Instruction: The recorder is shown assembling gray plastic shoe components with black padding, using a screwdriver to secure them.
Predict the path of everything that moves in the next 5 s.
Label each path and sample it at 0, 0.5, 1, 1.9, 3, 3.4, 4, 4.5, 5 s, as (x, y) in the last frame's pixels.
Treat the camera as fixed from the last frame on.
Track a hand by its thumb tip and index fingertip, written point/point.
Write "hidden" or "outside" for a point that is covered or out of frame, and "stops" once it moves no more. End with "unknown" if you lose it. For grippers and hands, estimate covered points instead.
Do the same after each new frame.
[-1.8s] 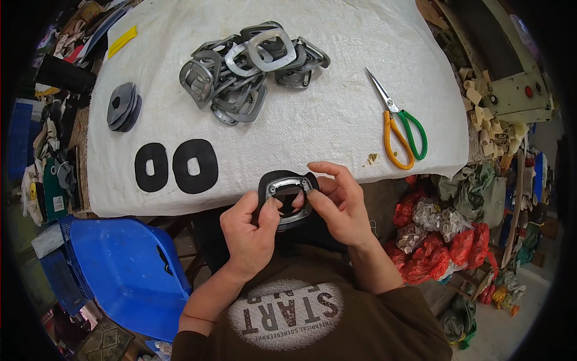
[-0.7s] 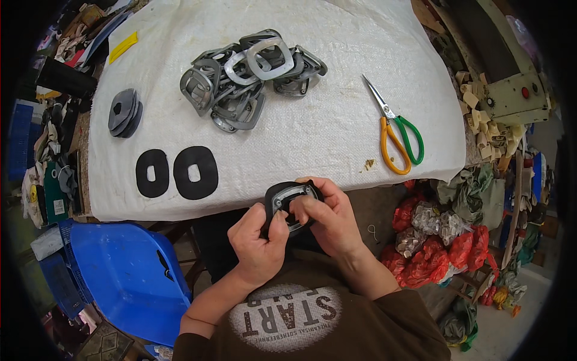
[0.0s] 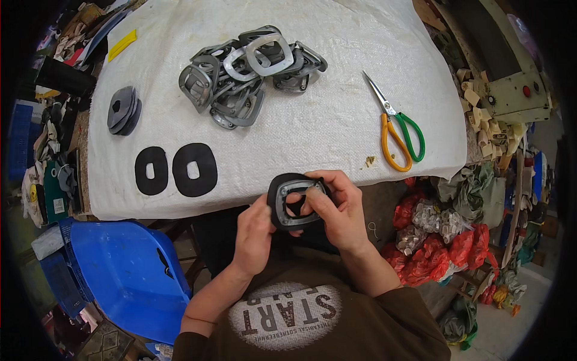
gray buckle frame with black fabric cover: (297, 200) (297, 200) (292, 203) (299, 195) (297, 206) (293, 208) (298, 196) (286, 195) (284, 203)
left hand: (275, 203)/(293, 198) (281, 211)/(288, 213) (276, 203)/(282, 205) (286, 212)/(287, 210) (286, 209)/(282, 206) (274, 203)/(280, 201) (264, 204)/(285, 189) (274, 201)/(275, 204) (267, 203)/(280, 198)
right hand: (311, 193)/(306, 175) (309, 194)/(307, 177) (304, 197)/(304, 181) (309, 193)/(309, 176) (320, 181)/(317, 190) (339, 175)/(329, 186) (315, 200)/(319, 196) (312, 200)/(315, 202) (317, 213)/(311, 208)

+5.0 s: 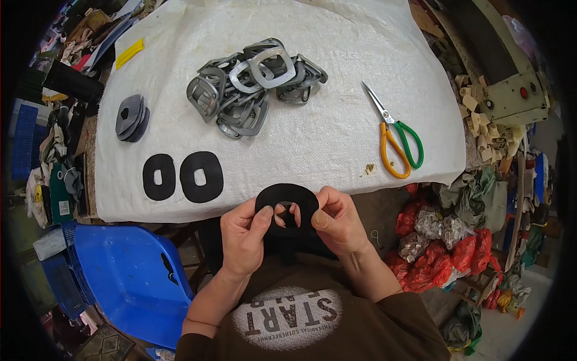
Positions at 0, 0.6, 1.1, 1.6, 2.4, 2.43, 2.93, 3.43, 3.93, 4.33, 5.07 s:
gray buckle frame with black fabric cover: (287, 209) (293, 220) (289, 214) (294, 222) (287, 212) (288, 212) (288, 214) (291, 216) (289, 217) (293, 220) (293, 221)
left hand: (270, 209)/(282, 205) (278, 213)/(293, 209) (272, 206)/(281, 206) (278, 213)/(286, 218) (280, 215)/(283, 210) (281, 215)/(283, 210) (279, 215)/(284, 210) (286, 221)/(285, 207) (287, 222)/(288, 210) (288, 224)/(289, 207) (285, 227)/(287, 213)
right hand: (318, 218)/(312, 214) (320, 229)/(304, 225) (315, 212)/(313, 206) (322, 218)/(313, 217) (322, 203)/(313, 209) (322, 204)/(313, 209) (328, 198)/(307, 204) (320, 209)/(314, 217) (327, 206)/(306, 212) (316, 208)/(311, 216) (310, 221)/(305, 222)

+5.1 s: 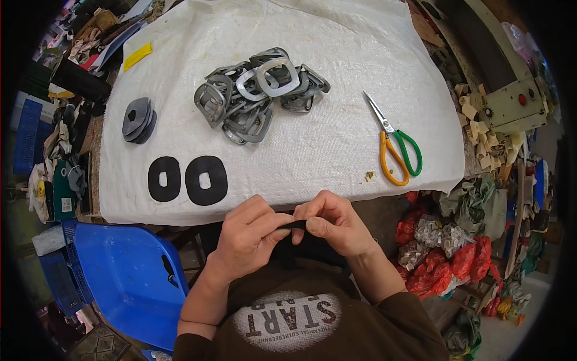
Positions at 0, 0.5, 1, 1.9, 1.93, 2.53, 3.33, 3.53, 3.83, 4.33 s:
gray buckle frame with black fabric cover: (294, 225) (300, 232) (286, 214) (286, 210) (287, 211) (296, 234) (287, 223) (289, 231) (284, 221) (289, 231)
left hand: (286, 231)/(288, 217) (289, 233)/(294, 220) (290, 219)/(287, 210) (278, 212)/(277, 213) (278, 213)/(277, 213) (286, 232)/(288, 227) (281, 225)/(281, 217) (288, 231)/(287, 220) (284, 225)/(282, 217) (289, 232)/(288, 220)
right hand: (311, 224)/(305, 226) (312, 216)/(303, 222) (312, 212)/(297, 208) (313, 203)/(308, 200) (314, 206)/(310, 204) (310, 228)/(305, 231) (314, 215)/(312, 221) (310, 220)/(307, 226) (313, 214)/(301, 219) (305, 218)/(306, 222)

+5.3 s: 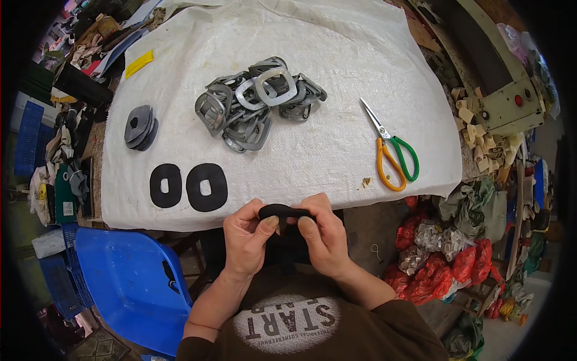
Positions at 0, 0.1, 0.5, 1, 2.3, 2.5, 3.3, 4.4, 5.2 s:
gray buckle frame with black fabric cover: (285, 213) (286, 215) (291, 201) (279, 208) (282, 219) (290, 228) (285, 227) (284, 231) (281, 230)
left hand: (278, 219)/(278, 221) (279, 220)/(279, 220) (281, 220)/(284, 205) (272, 213)/(274, 212) (274, 222)/(276, 221) (282, 229)/(280, 225) (281, 231)/(278, 222) (288, 233)/(283, 222) (288, 235)/(282, 221)
right hand: (300, 219)/(296, 210) (298, 220)/(300, 212) (313, 206)/(304, 201) (307, 214)/(306, 212) (307, 218)/(305, 217) (310, 226)/(302, 227) (317, 234)/(308, 231) (310, 222)/(303, 224) (303, 222)/(301, 220)

